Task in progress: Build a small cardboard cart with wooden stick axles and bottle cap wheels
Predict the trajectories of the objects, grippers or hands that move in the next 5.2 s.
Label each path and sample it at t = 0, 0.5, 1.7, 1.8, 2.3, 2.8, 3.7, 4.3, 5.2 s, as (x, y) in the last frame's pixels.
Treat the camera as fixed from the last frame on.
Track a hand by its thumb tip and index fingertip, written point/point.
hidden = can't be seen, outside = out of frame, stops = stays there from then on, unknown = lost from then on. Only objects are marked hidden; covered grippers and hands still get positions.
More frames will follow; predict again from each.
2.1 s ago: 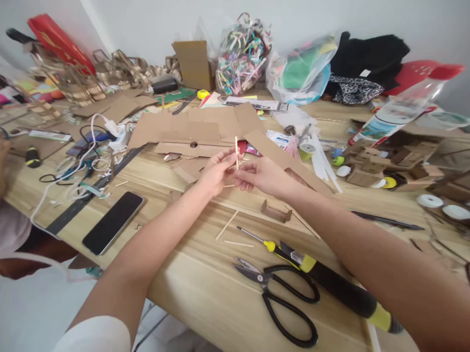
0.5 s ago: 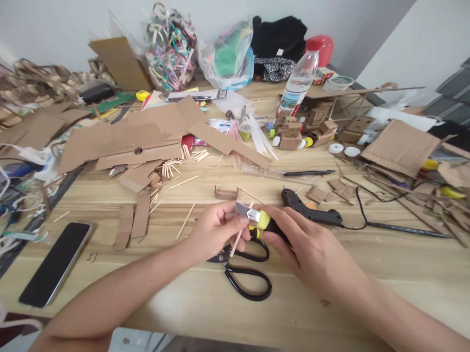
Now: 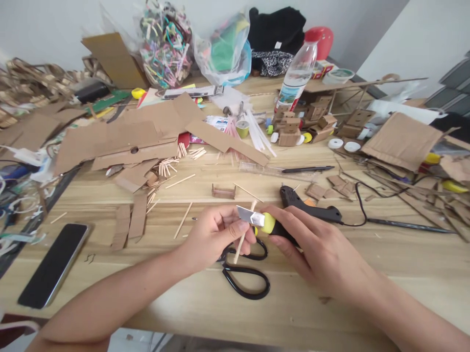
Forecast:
thin wooden stick: (244, 233) (256, 252) (251, 241) (251, 240) (249, 241) (249, 242) (246, 241) (257, 224) (250, 233)
black and yellow utility knife: (278, 228) (310, 194) (286, 233) (286, 232) (285, 235) (286, 235) (290, 227) (302, 224) (298, 210)
left hand: (263, 220)/(251, 231) (271, 243)/(267, 247) (269, 231)/(258, 235) (271, 233)/(259, 235) (271, 232)/(256, 235) (274, 240)/(255, 236) (265, 228)/(259, 233) (269, 230)/(249, 229) (263, 228)/(259, 239)
right hand: (273, 231)/(255, 215) (301, 201)/(289, 190) (283, 237)/(269, 226) (289, 231)/(274, 220) (284, 239)/(268, 233) (287, 232)/(270, 224) (293, 216)/(280, 204) (273, 220)/(282, 225) (294, 209)/(289, 205)

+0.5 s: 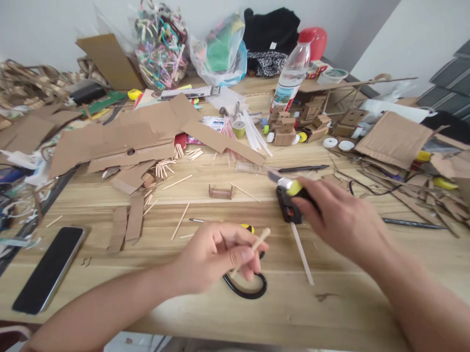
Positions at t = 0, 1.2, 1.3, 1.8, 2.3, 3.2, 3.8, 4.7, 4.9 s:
thin wooden stick: (251, 251) (246, 240) (246, 239) (245, 241) (244, 242) (242, 241) (253, 224) (246, 233) (245, 231)
black and yellow utility knife: (304, 194) (281, 232) (281, 231) (280, 234) (281, 235) (285, 226) (297, 223) (293, 209) (299, 216)
left hand: (265, 242)/(262, 246) (264, 231)/(253, 235) (266, 233)/(254, 235) (266, 232)/(252, 234) (268, 240)/(250, 236) (260, 228)/(254, 233) (264, 230)/(245, 229) (258, 228)/(255, 239) (255, 225)/(255, 236)
right hand: (295, 200)/(284, 189) (277, 237)/(264, 226) (283, 230)/(269, 219) (279, 239)/(264, 233) (281, 232)/(266, 224) (288, 215)/(275, 203) (268, 220)/(277, 224) (288, 208)/(284, 204) (289, 215)/(281, 210)

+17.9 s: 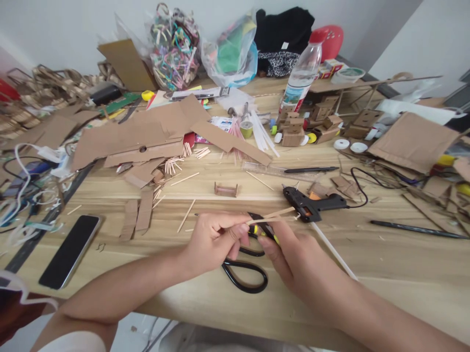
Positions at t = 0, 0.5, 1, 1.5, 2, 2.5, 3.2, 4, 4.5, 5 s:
thin wooden stick: (261, 220) (260, 220) (272, 218) (269, 221) (268, 221) (264, 219) (267, 220) (276, 218) (277, 219) (275, 223)
left hand: (258, 222)/(247, 250) (260, 221)/(245, 252) (264, 219)/(257, 237) (259, 222)/(248, 248) (262, 222)/(246, 250) (263, 223)/(246, 253) (265, 226)/(246, 254) (256, 220)/(254, 230) (263, 227)/(249, 237) (264, 228)/(244, 243)
right hand: (263, 235)/(265, 247) (260, 235)/(258, 242) (265, 230)/(266, 243) (263, 231)/(262, 246) (262, 236)/(264, 248) (258, 236)/(257, 239) (256, 237)/(258, 244) (261, 231)/(264, 243) (259, 232)/(259, 243) (256, 238)/(259, 250)

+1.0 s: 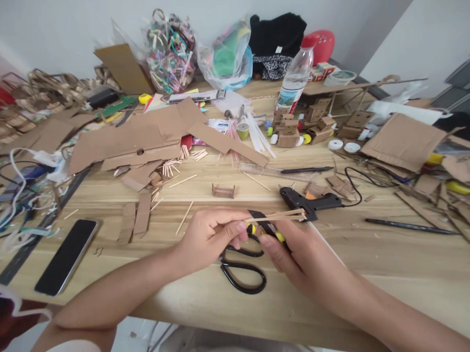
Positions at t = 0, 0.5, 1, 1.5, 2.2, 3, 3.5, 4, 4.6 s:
black and yellow utility knife: (276, 233) (272, 234) (269, 235) (266, 234) (265, 235) (270, 233) (270, 236) (266, 236) (263, 238)
left hand: (260, 219)/(254, 237) (256, 222)/(246, 248) (258, 222)/(243, 250) (259, 223)/(244, 253) (261, 226)/(244, 254) (253, 221)/(251, 231) (259, 227)/(247, 237) (260, 228)/(242, 243) (263, 228)/(242, 246)
right hand: (262, 230)/(263, 243) (261, 231)/(260, 246) (259, 236)/(262, 248) (255, 237)/(255, 240) (254, 237)/(256, 244) (258, 231)/(262, 243) (257, 232)/(256, 243) (254, 238)/(257, 250) (254, 239)/(257, 247)

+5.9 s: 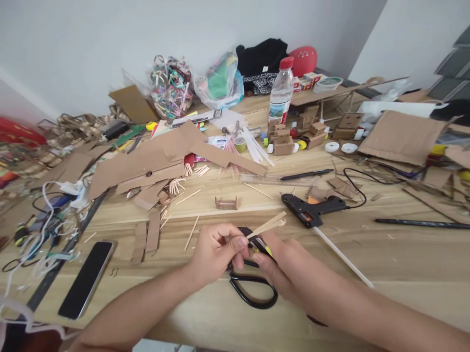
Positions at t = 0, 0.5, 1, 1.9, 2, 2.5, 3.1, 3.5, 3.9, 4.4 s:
thin wooden stick: (261, 230) (258, 222) (263, 222) (263, 223) (265, 223) (255, 220) (274, 220) (268, 218) (254, 206) (269, 213)
black and yellow utility knife: (273, 257) (288, 281) (270, 243) (284, 270) (273, 248) (278, 228) (276, 226) (273, 225) (320, 259) (319, 246)
left hand: (255, 235)/(244, 257) (256, 234)/(244, 255) (260, 232)/(251, 251) (258, 235)/(247, 257) (258, 234)/(247, 257) (248, 220)/(256, 210) (273, 212)/(274, 221) (263, 207)/(266, 214) (254, 188)/(243, 196) (276, 206)/(265, 212)
right hand: (252, 251)/(251, 257) (249, 250)/(250, 264) (258, 243)/(252, 242) (252, 247)/(252, 261) (255, 247)/(253, 255) (285, 234)/(275, 231) (286, 232)/(277, 225) (284, 235)/(278, 229) (284, 234)/(286, 238) (284, 227)/(289, 233)

